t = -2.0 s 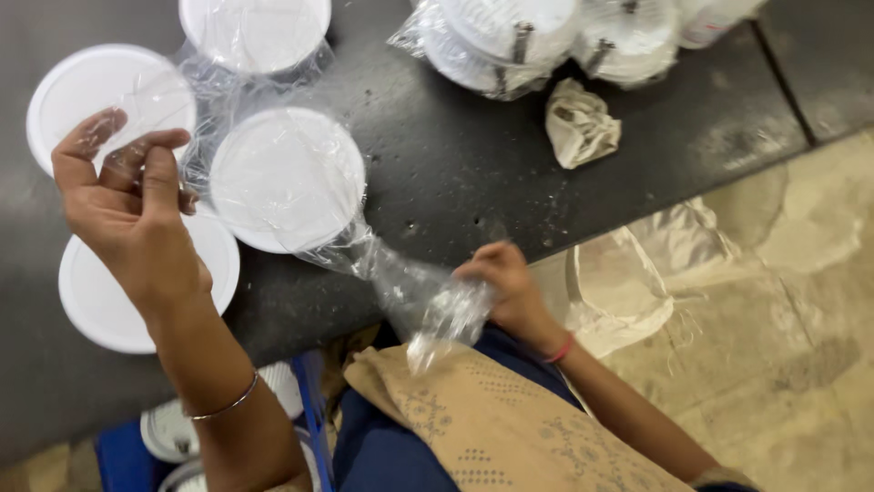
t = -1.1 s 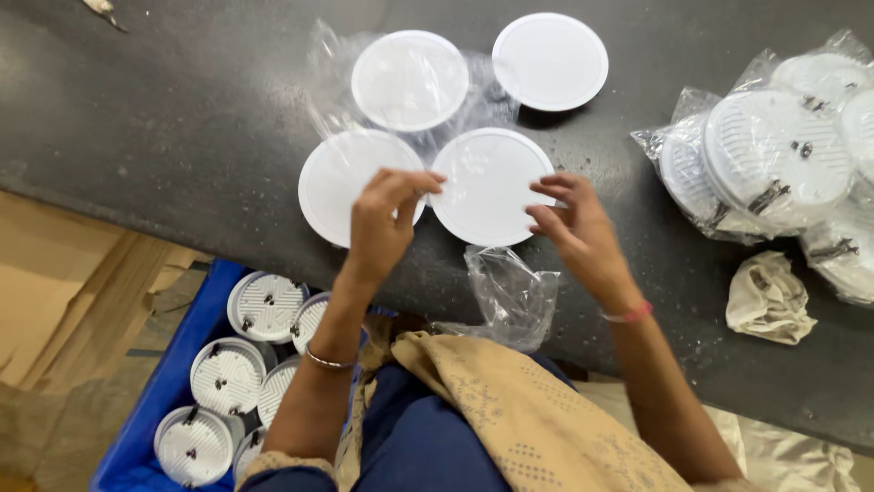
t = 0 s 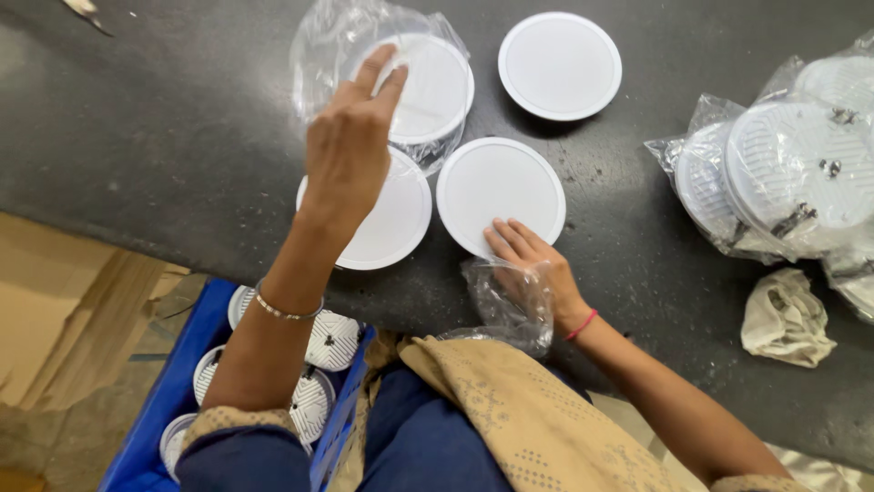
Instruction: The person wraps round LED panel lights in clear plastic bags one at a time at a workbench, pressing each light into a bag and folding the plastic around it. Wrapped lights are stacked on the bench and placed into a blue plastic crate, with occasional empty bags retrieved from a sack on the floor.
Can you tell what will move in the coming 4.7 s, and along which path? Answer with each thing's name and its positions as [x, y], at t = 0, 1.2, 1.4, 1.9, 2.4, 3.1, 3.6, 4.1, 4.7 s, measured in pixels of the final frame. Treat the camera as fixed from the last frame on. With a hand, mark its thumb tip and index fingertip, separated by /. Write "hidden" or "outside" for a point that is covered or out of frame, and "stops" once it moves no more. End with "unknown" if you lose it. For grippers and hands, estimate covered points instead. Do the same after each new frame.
round white LED panel light: [501, 198] [590, 206] [556, 224] [567, 214] [581, 209] [590, 285] [571, 312] [574, 317] [576, 320]
clear plastic bag: [376, 75] [534, 80] [510, 164] [574, 211] [593, 227] [601, 253] [581, 289] [585, 296] [581, 304]
left hand: [371, 109]/[401, 71] [563, 228]/[614, 173] [556, 231]/[616, 173] [638, 323]/[708, 283] [558, 240]/[616, 215] [573, 219]/[564, 222] [588, 238]/[582, 210] [607, 273]/[598, 241] [546, 257]/[572, 265]
right hand: [498, 263]/[491, 229] [655, 241]/[642, 227] [638, 244]/[624, 232] [643, 257]/[635, 241] [649, 239]/[638, 226] [631, 239]/[612, 223] [596, 252]/[591, 219] [597, 254]/[586, 225] [598, 263]/[594, 253]

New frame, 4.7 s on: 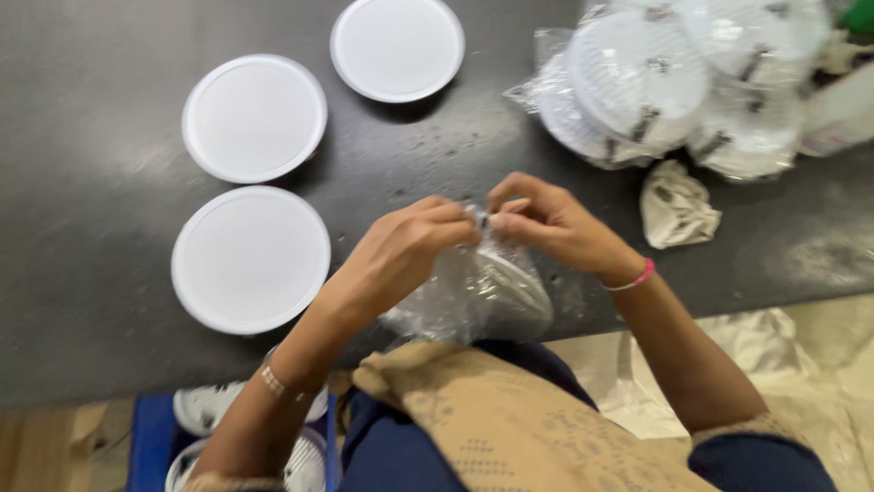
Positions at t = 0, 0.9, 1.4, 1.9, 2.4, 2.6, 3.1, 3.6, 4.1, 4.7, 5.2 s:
round white LED panel light: [489, 290] [747, 0] [702, 17] stops
round white LED panel light: [251, 260] [251, 260] [251, 260] [251, 260] [251, 260] [251, 260] [251, 260] [253, 258] [350, 205] [418, 250] [345, 244]
clear plastic bag: [488, 273] [745, 5] [702, 19] stops
clear plastic bag: [423, 317] [423, 317] [423, 317] [429, 296] [348, 233] [327, 214] [265, 301] [92, 384] [172, 307] [313, 243] [349, 246]
left hand: [446, 238]/[472, 237] [307, 235]/[298, 207] [290, 245]/[283, 225] [418, 252]/[408, 251] [247, 187]/[248, 192] [191, 188]/[202, 201] [139, 313]/[140, 316] [13, 484]/[26, 476] [62, 355]/[78, 353] [253, 229]/[244, 228] [276, 225]/[275, 220]
right hand: [496, 224]/[490, 215] [796, 47]/[785, 41] [681, 122]/[667, 130] [463, 264]/[453, 252] [512, 196]/[511, 193] [471, 237]/[461, 227] [393, 333]/[346, 167] [303, 317]/[269, 296] [415, 182]/[404, 174] [490, 263]/[481, 250] [407, 258]/[399, 232]

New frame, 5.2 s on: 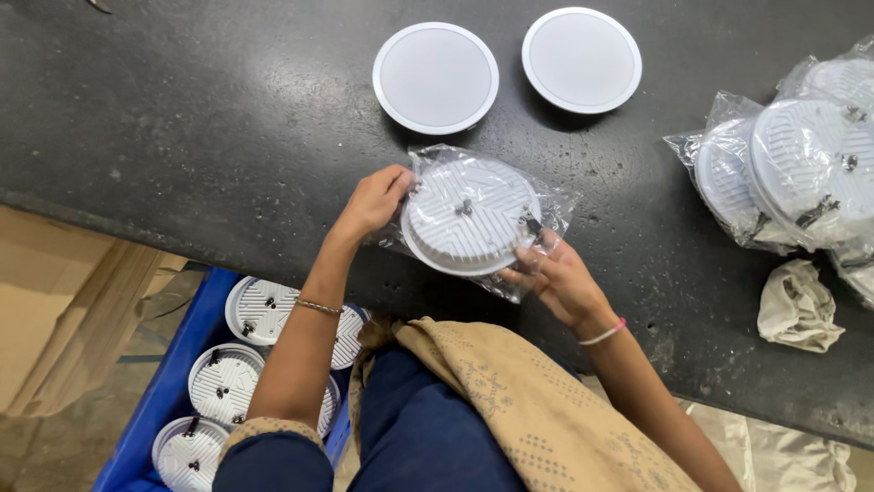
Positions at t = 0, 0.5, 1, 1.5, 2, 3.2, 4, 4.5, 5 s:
round white LED panel light: [471, 216] [443, 190] [523, 272] [532, 279] [529, 264] [526, 256] [485, 225] [528, 165] [523, 272]
clear plastic bag: [475, 219] [443, 194] [529, 248] [543, 264] [533, 256] [523, 247] [494, 218] [546, 132] [525, 254]
left hand: [409, 176]/[407, 172] [444, 229]/[471, 189] [482, 202]/[482, 207] [517, 218]/[523, 186] [551, 226]/[546, 221] [419, 252]/[418, 254] [438, 248]/[433, 230] [495, 222]/[485, 190] [512, 255]/[520, 208]
right hand: [521, 250]/[517, 225] [487, 236]/[476, 212] [590, 229]/[571, 216] [574, 257]/[547, 228] [624, 200]/[607, 189] [573, 227]/[582, 219] [540, 189]/[545, 186] [622, 218]/[631, 149] [565, 260]/[557, 229]

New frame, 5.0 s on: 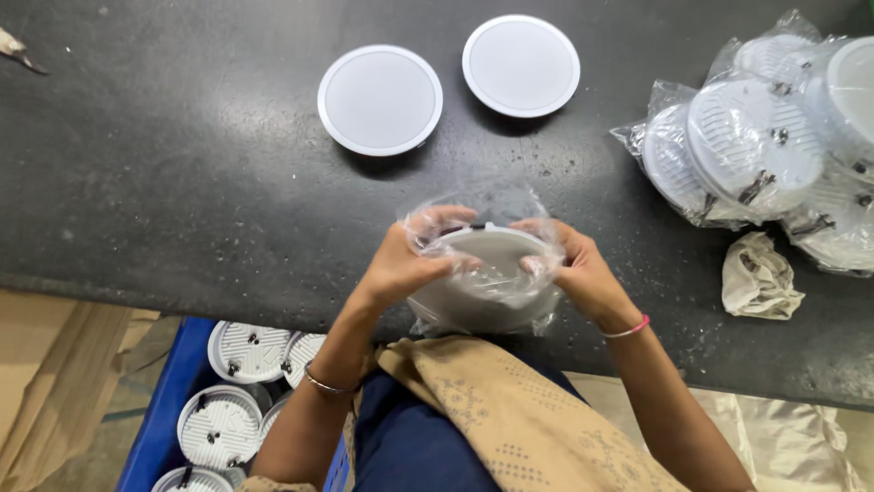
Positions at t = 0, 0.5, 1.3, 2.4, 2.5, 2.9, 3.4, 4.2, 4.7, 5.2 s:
round white LED panel light: [485, 277] [490, 280] [511, 282] [511, 297] [507, 297] [521, 307] [512, 315] outside hidden hidden
clear plastic bag: [485, 260] [494, 261] [520, 269] [520, 285] [516, 286] [530, 298] [517, 306] outside hidden hidden
left hand: [470, 263]/[473, 216] [409, 201]/[433, 176] [505, 223]/[516, 215] [613, 340]/[566, 266] [610, 310]/[571, 262] [529, 265]/[530, 240] [492, 289]/[518, 252] [467, 280]/[452, 222] [522, 295]/[519, 251] [633, 401]/[652, 384]
right hand: [525, 261]/[515, 231] [574, 225]/[572, 218] [567, 243]/[539, 223] [541, 245]/[524, 248] [543, 247]/[525, 249] [535, 247]/[526, 255] [533, 292]/[529, 263] outside unknown

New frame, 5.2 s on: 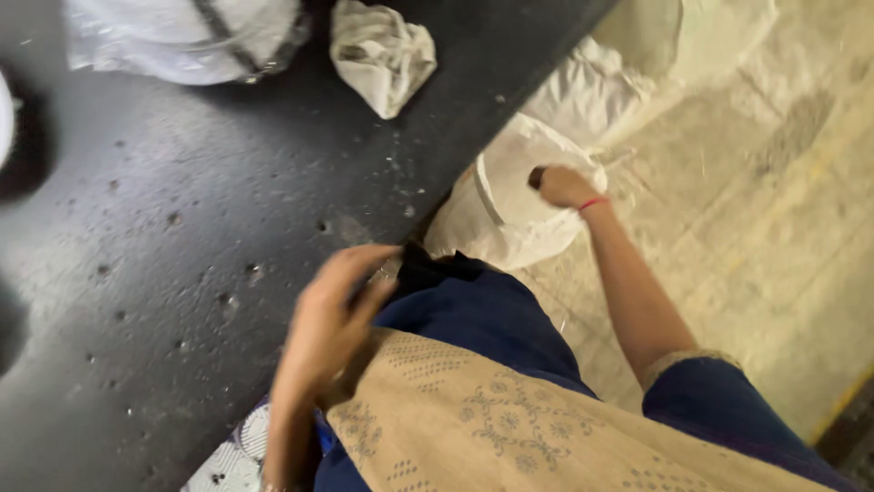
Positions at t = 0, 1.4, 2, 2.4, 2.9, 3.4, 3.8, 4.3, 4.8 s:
round white LED panel light: outside outside outside outside outside outside outside [64, 96] [246, 272]
clear plastic bag: hidden hidden [450, 146] [150, 287] outside outside outside [76, 408] [123, 358]
left hand: [383, 287]/[384, 256] [522, 214]/[508, 149] [363, 169]/[368, 150] outside/[6, 317] outside [13, 444]/outside [8, 436]/outside [86, 352]/[13, 305] [215, 287]/[163, 230]
right hand: [535, 188]/[528, 185] [540, 197]/[541, 194] [536, 111]/[535, 96] [237, 173]/[223, 181] outside [132, 371]/[39, 366] [49, 91]/outside outside [276, 182]/[272, 195]

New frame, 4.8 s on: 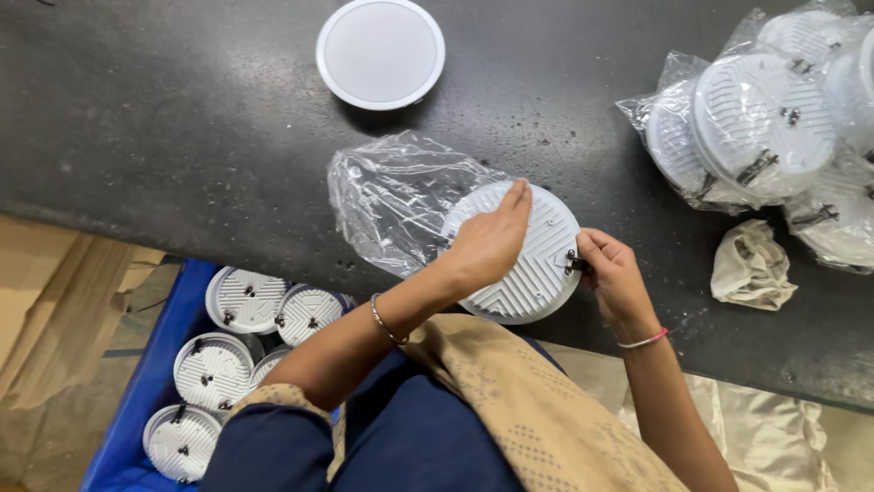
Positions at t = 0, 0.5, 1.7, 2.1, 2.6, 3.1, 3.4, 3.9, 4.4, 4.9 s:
round white LED panel light: [513, 251] [495, 239] [490, 259] [483, 263] [480, 258] [496, 266] [500, 265] [543, 228] [780, 94] [735, 136]
clear plastic bag: [410, 202] [457, 225] [509, 225] [489, 244] [493, 242] [502, 257] [502, 258] [545, 230] [779, 97] [731, 138]
left hand: [496, 237]/[520, 186] [554, 253]/[572, 199] [464, 220]/[464, 208] [483, 193]/[474, 178] [563, 249]/[526, 196] [500, 214]/[508, 201] [461, 232]/[497, 224] [434, 207]/[420, 132] [401, 230]/[393, 181] [518, 293]/[536, 260]
right hand: [586, 237]/[568, 236] [571, 243]/[556, 238] [559, 208]/[540, 202] [506, 226]/[504, 219] [521, 215]/[516, 220] [523, 208]/[520, 236] [514, 219]/[501, 225] [603, 203]/[595, 186] [804, 156]/[791, 150] [829, 338]/[800, 333]

